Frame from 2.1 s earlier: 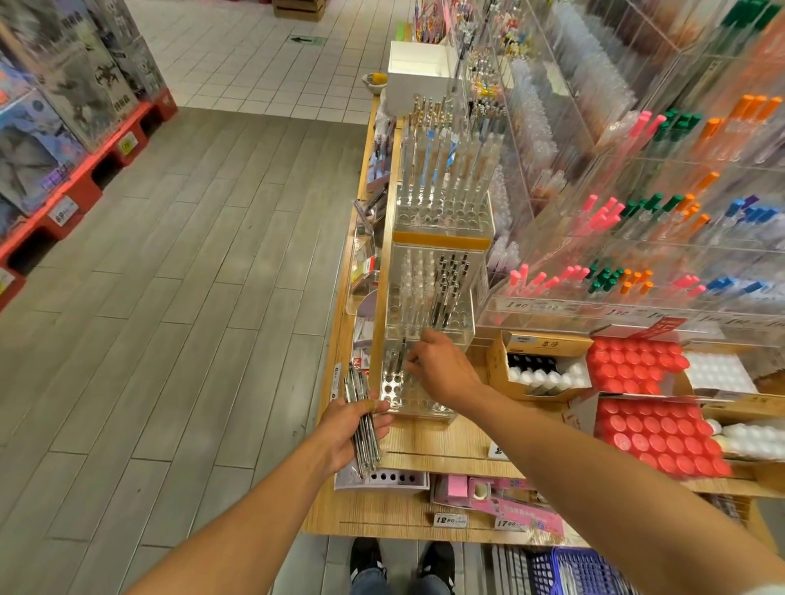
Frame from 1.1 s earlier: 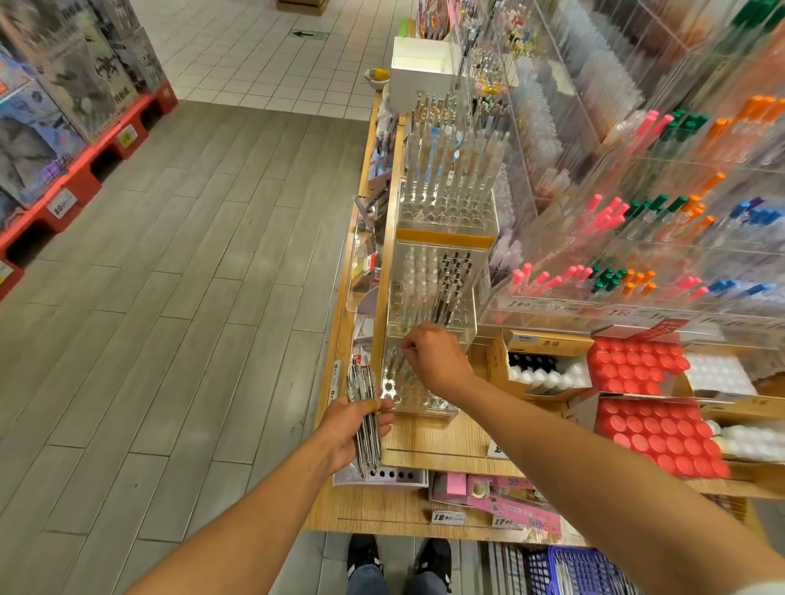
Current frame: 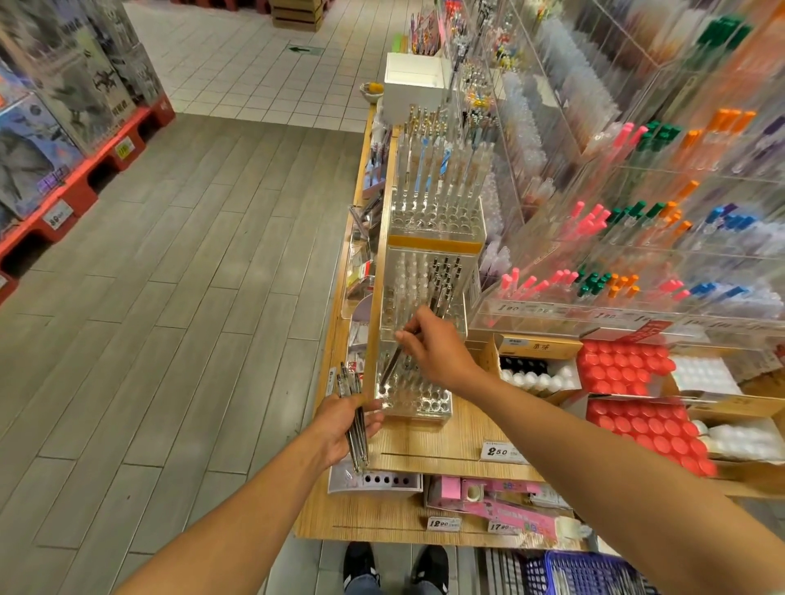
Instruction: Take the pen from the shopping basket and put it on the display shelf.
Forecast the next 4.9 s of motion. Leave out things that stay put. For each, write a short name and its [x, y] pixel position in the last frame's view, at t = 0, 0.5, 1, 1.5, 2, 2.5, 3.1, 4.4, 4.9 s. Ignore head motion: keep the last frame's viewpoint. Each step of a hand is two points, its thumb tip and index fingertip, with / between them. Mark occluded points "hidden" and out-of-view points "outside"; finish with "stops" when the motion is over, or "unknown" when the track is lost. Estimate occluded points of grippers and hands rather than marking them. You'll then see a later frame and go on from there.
bunch of silver pens: [353, 421] [349, 425] [357, 422] [355, 420] [348, 426] [355, 420] [401, 422] [398, 441] [402, 438]
silver pen: hidden hidden hidden [390, 386] [390, 368] [385, 370] hidden hidden hidden
left hand: [369, 399]/[372, 398] [366, 406]/[370, 403] [382, 401]/[385, 398] [374, 396]/[380, 392] [364, 404]/[369, 402] [371, 399]/[378, 393] [431, 401]/[423, 396] [417, 412]/[428, 411] [424, 410]/[434, 409]
right hand: [397, 332]/[409, 337] [394, 359]/[404, 361] [387, 367]/[388, 356] [402, 344]/[404, 346] [392, 356]/[397, 356] [387, 361]/[388, 359] [422, 380]/[429, 389] [461, 387]/[463, 380] [450, 383]/[447, 373]

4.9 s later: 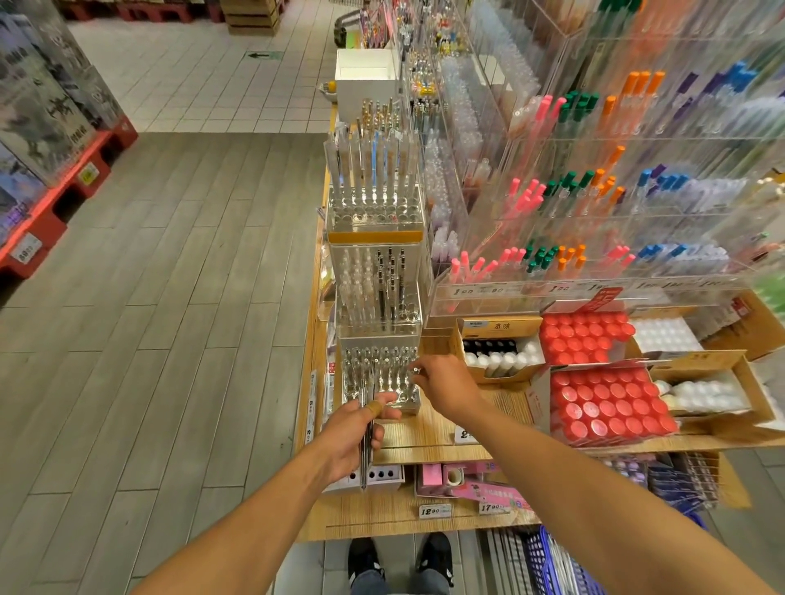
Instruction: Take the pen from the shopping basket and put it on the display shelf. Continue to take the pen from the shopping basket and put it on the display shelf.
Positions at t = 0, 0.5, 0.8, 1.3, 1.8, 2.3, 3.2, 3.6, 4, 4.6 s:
silver pen: hidden hidden [400, 383] [413, 360] [406, 377] [404, 373] hidden hidden hidden hidden
left hand: [384, 402]/[396, 399] [396, 401]/[403, 405] [386, 394]/[396, 392] [359, 390]/[373, 389] [371, 382]/[370, 377] [385, 379]/[384, 362] [396, 383]/[397, 374] [396, 385]/[390, 375] [400, 390]/[410, 405] [607, 531]/[611, 550]
right hand: [411, 372]/[408, 363] [384, 377]/[395, 378] [410, 352]/[404, 350] [409, 361]/[415, 357] [407, 374]/[404, 364] [408, 374]/[405, 364] [412, 376]/[410, 365] [420, 385]/[420, 369] [493, 398]/[476, 398] outside

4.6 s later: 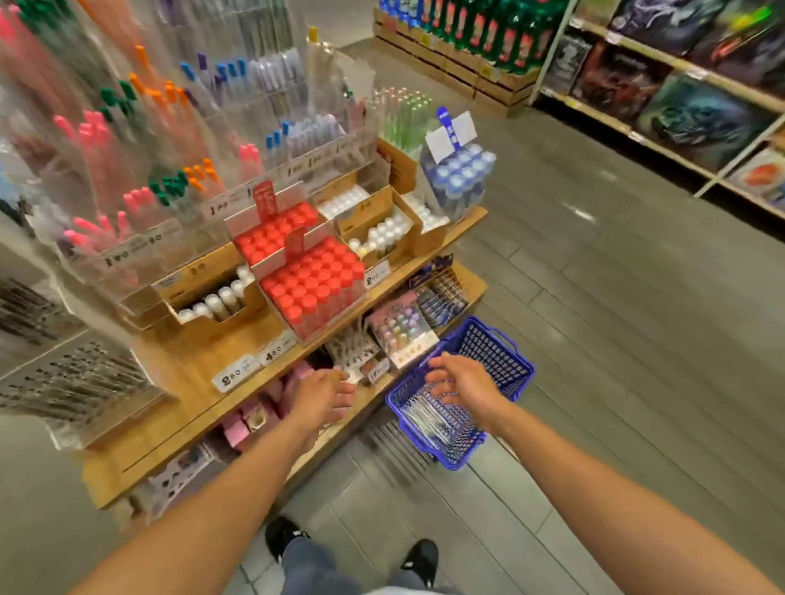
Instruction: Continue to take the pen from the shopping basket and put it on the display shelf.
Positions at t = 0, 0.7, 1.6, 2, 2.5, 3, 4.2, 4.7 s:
left hand: [338, 369]/[349, 379] [440, 370]/[444, 374] [432, 378]/[435, 379] [431, 392]/[432, 393] [428, 394]/[429, 392] [434, 387]/[435, 390] [428, 389]/[422, 394] [427, 390]/[421, 394]
right hand: [442, 356]/[428, 368] [515, 371]/[512, 377] [471, 390]/[473, 393] [468, 389]/[469, 386] [464, 387]/[467, 384] [438, 399]/[440, 399] stops

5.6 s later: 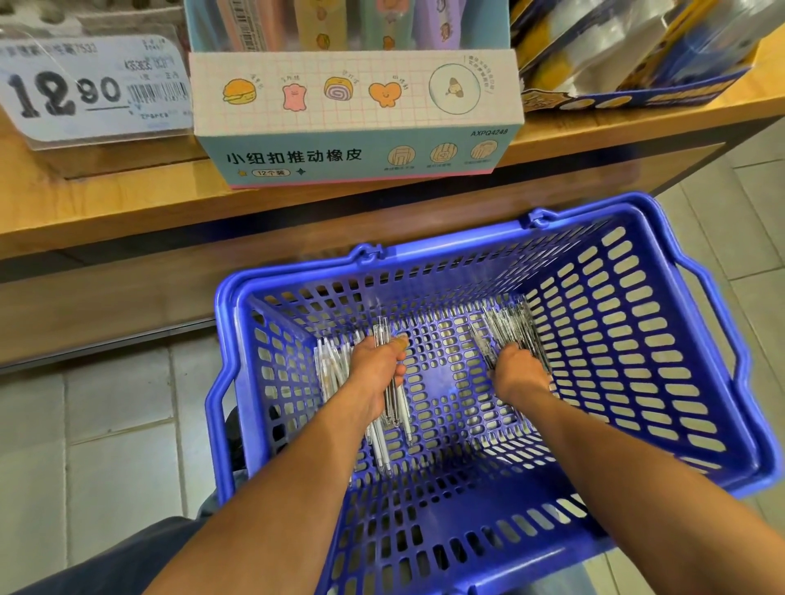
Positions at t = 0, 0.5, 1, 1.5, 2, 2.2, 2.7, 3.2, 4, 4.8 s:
clear and silver pen: hidden hidden hidden [482, 355] [409, 370] hidden hidden hidden hidden hidden
clear and silver pen: hidden hidden hidden hidden hidden hidden [486, 345] [439, 363] [405, 373] hidden
left hand: [404, 342]/[378, 338] [414, 334]/[384, 338] [409, 335]/[391, 344] [423, 339]/[380, 339] [425, 335]/[379, 332] [412, 342]/[370, 337] [403, 356]/[381, 347] [416, 338]/[368, 342] [415, 351]/[385, 349] [413, 334]/[388, 349]
right hand: [500, 375]/[516, 348] [424, 350]/[426, 354] [448, 356]/[451, 357] [490, 382]/[499, 376] [403, 379]/[413, 370] [408, 375]/[415, 372] [509, 371]/[508, 350] [436, 374]/[440, 369] [496, 348]/[500, 344] [474, 351]/[479, 355]

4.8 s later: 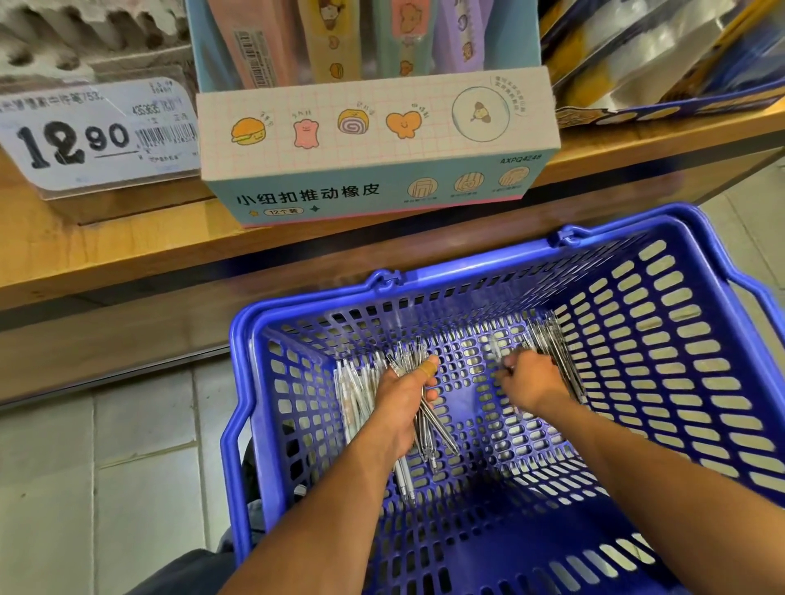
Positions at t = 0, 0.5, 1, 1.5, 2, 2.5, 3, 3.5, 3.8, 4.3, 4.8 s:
clear and silver pen: hidden hidden hidden [501, 387] [423, 399] [419, 401] [425, 393] [430, 398] hidden hidden hidden
clear and silver pen: hidden hidden hidden hidden hidden hidden hidden [492, 389] [442, 408] hidden hidden
clear and silver pen: hidden hidden hidden hidden hidden hidden hidden hidden [516, 369] [513, 362] [463, 383]
left hand: [435, 357]/[409, 371] [445, 354]/[386, 363] [428, 381]/[395, 371] [435, 367]/[406, 370] [444, 364]/[392, 364] [424, 388]/[417, 383] [445, 379]/[426, 384] [448, 380]/[433, 382] [453, 354]/[429, 370] [444, 382]/[431, 383] [446, 364]/[434, 374]
right hand: [500, 372]/[505, 376] [419, 394]/[429, 389] [548, 382]/[551, 369] [501, 387]/[504, 388] [419, 399]/[424, 394] [546, 370]/[555, 363] [535, 378]/[546, 350] [478, 370]/[487, 361] [437, 383]/[435, 382] [522, 369]/[526, 356] [465, 393]/[463, 378]

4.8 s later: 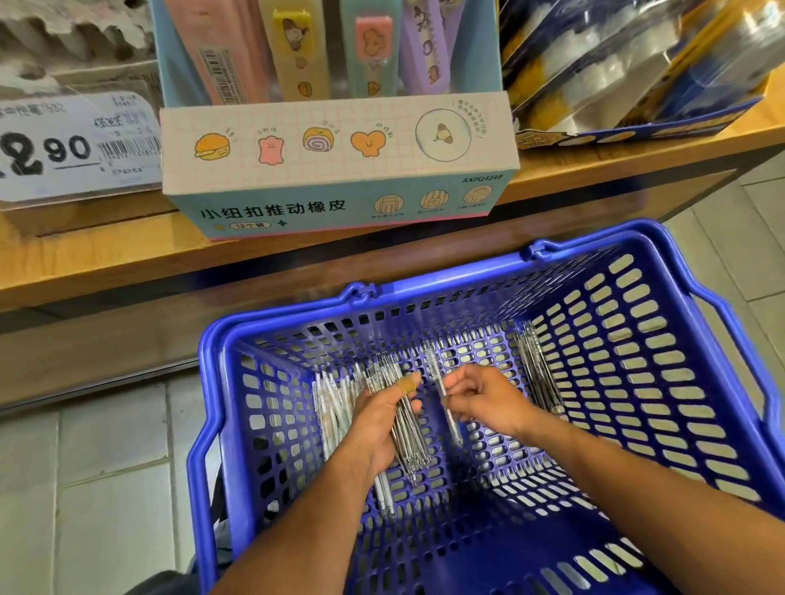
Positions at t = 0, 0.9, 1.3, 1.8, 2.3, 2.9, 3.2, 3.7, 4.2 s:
clear and silver pen: hidden [509, 360] [459, 399] hidden hidden hidden hidden hidden hidden
clear and silver pen: hidden hidden hidden [528, 375] [519, 368] [417, 405] hidden hidden hidden
clear and silver pen: hidden hidden hidden hidden hidden hidden hidden [526, 362] [443, 387]
left hand: [426, 376]/[414, 386] [414, 391]/[412, 393] [420, 387]/[410, 389] [433, 380]/[400, 382] [414, 393]/[417, 393] [429, 366]/[396, 371] [425, 373]/[416, 385] [416, 386]/[421, 389] [427, 383]/[431, 387]
right hand: [445, 405]/[443, 390] [528, 384]/[532, 357] [450, 396]/[450, 379] [413, 411]/[411, 403] [532, 391]/[535, 368] [411, 408]/[412, 391] [416, 408]/[410, 397] [528, 382]/[536, 363] [439, 388]/[442, 385]

